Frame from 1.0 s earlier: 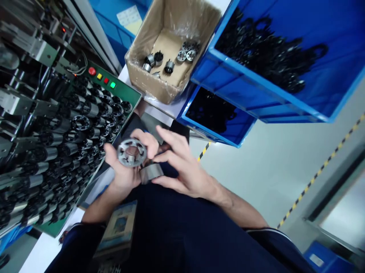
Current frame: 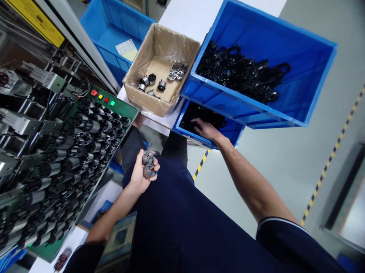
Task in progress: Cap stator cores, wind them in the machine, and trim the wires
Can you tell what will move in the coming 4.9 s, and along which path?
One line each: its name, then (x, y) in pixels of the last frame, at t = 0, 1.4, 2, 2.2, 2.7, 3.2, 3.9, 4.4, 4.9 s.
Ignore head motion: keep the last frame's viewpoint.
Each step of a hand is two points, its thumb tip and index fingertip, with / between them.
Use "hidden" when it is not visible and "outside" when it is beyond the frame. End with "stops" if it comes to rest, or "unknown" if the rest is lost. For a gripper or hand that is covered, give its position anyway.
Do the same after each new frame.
steel stator core: (148, 159) (155, 167) (148, 155) (142, 152) (145, 148) (156, 147) (157, 141) (158, 79) hidden
steel stator core: (149, 171) (157, 184) (156, 174) (152, 168) (155, 166) (159, 167) (161, 160) (165, 84) hidden
black plastic end cap: hidden (165, 168) (154, 154) (148, 151) (151, 147) (160, 146) (160, 140) hidden hidden
black plastic end cap: hidden (181, 185) (183, 173) (174, 163) (166, 166) (166, 166) (165, 159) hidden hidden
left hand: (145, 146)/(152, 153) (151, 162)/(167, 152) (153, 151)/(158, 147) (147, 143)/(151, 143) (150, 140)/(154, 139) (147, 134)/(162, 139) (150, 128)/(156, 135) (172, 79)/(165, 83) unknown
right hand: (191, 130)/(191, 126) (163, 186)/(164, 162) (171, 165)/(162, 155) (176, 164)/(167, 161) (165, 177)/(164, 167) (167, 177)/(163, 178) unknown

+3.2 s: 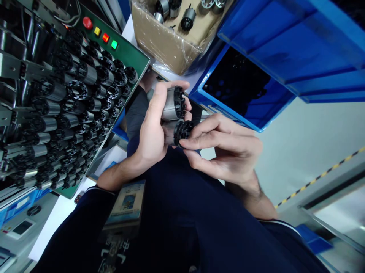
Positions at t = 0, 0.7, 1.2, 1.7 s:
steel stator core: (172, 104) (175, 93) outside hidden
steel stator core: (173, 133) (177, 123) outside hidden
black plastic end cap: (180, 102) (181, 92) hidden hidden
black plastic end cap: (184, 132) (183, 123) hidden hidden
left hand: (160, 79)/(185, 90) (169, 63)/(175, 84) outside unknown

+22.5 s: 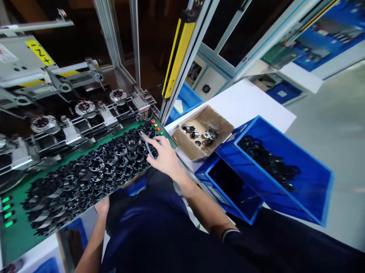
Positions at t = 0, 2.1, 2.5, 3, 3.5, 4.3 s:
copper-wound stator: hidden (2, 233) (13, 254) (6, 263) outside hidden
copper-wound stator: (42, 122) outside (6, 242) (32, 241) (32, 241) hidden
copper-wound stator: (118, 94) (118, 94) (118, 94) (118, 94) (118, 94) (120, 101)
left hand: (112, 186)/(108, 188) (22, 230)/(17, 233) (27, 248)/(21, 249) (17, 258)/(8, 256) outside (97, 117)/(91, 114)
right hand: (149, 154)/(145, 139) outside/(5, 198) (6, 260)/(9, 246) (18, 253)/(13, 246) (115, 95)/(114, 91) (121, 113)/(124, 110)

